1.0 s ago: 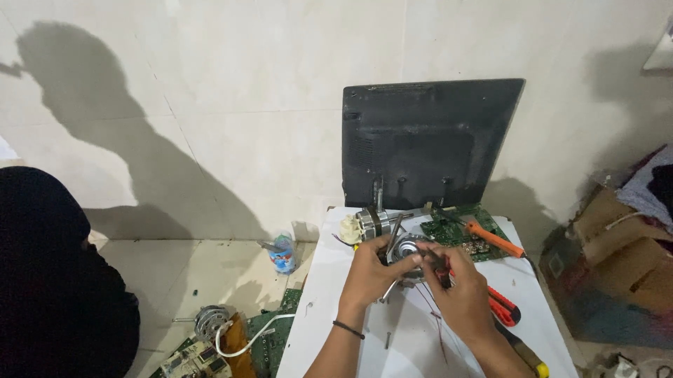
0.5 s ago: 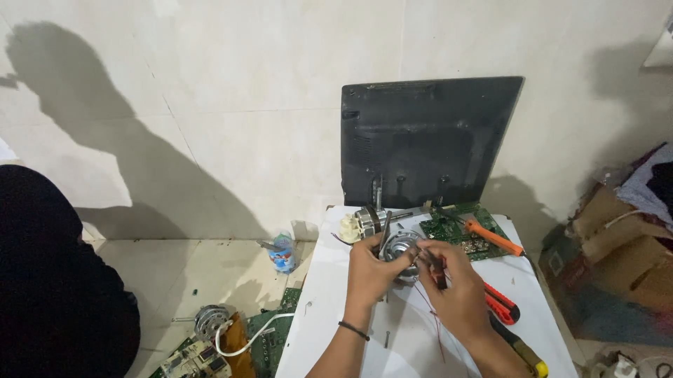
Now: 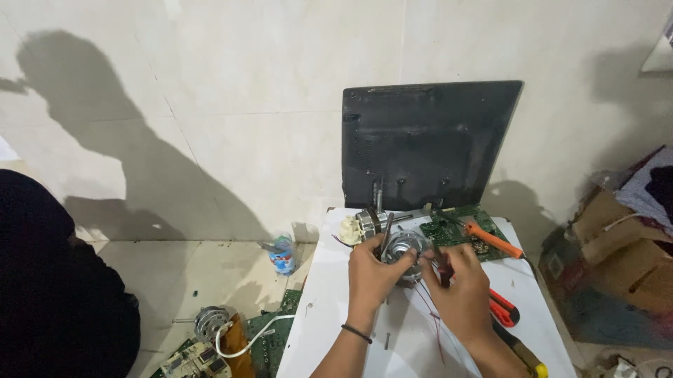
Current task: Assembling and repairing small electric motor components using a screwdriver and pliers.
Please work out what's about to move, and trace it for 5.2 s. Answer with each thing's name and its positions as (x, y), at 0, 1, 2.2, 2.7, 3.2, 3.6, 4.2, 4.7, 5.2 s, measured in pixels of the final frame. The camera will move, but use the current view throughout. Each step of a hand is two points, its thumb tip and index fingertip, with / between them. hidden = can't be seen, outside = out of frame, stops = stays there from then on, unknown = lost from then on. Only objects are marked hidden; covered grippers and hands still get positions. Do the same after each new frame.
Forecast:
silver motor end housing with shaft: (407, 253) (410, 256) (409, 254) (414, 255) (415, 255) (413, 254) (371, 229) (351, 222) (378, 235)
red-handled needle-nose pliers: (443, 268) (437, 269) (445, 268) (443, 269) (443, 270) (441, 273) (442, 308) (403, 323) (404, 333)
thin dark metal rod tool: (386, 235) (401, 240) (391, 240) (399, 243) (399, 245) (396, 244) (343, 230) (325, 226) (354, 228)
left hand: (412, 254)/(394, 245) (417, 266)/(402, 247) (410, 260)/(400, 245) (405, 263)/(406, 249) (408, 263)/(408, 251) (405, 263)/(406, 253) (363, 235)/(362, 231) (343, 228)/(342, 225) (372, 240)/(372, 234)
right hand: (424, 265)/(432, 256) (420, 268)/(431, 258) (425, 269)/(432, 258) (428, 272)/(427, 253) (427, 272)/(426, 254) (425, 275)/(422, 256) (426, 276)/(417, 276) (390, 333)/(399, 328) (406, 284)/(406, 277)

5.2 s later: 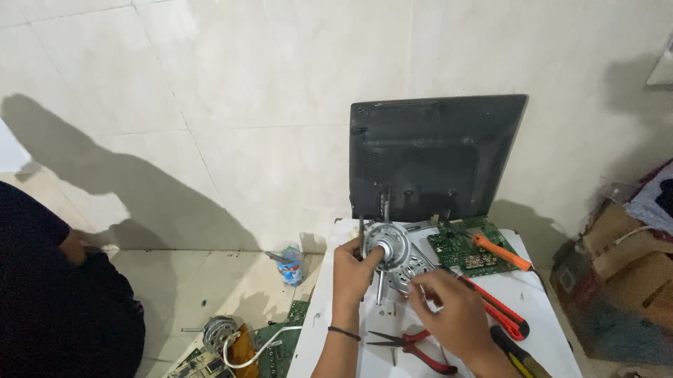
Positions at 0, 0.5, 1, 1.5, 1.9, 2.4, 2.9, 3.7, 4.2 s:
silver motor end housing with shaft: (386, 247) (418, 265) (412, 261) (416, 267) stops
thin dark metal rod tool: (362, 239) (405, 255) (395, 251) stops
left hand: (379, 251)/(379, 245) (410, 272)/(406, 256) (405, 266)/(400, 250) (408, 271)/(407, 261) (410, 276)/(411, 273) stops
right hand: (413, 296)/(413, 288) (423, 287)/(427, 278) (431, 276)/(434, 270) (432, 278)/(438, 273) (429, 281)/(435, 275) (429, 282)/(428, 269) stops

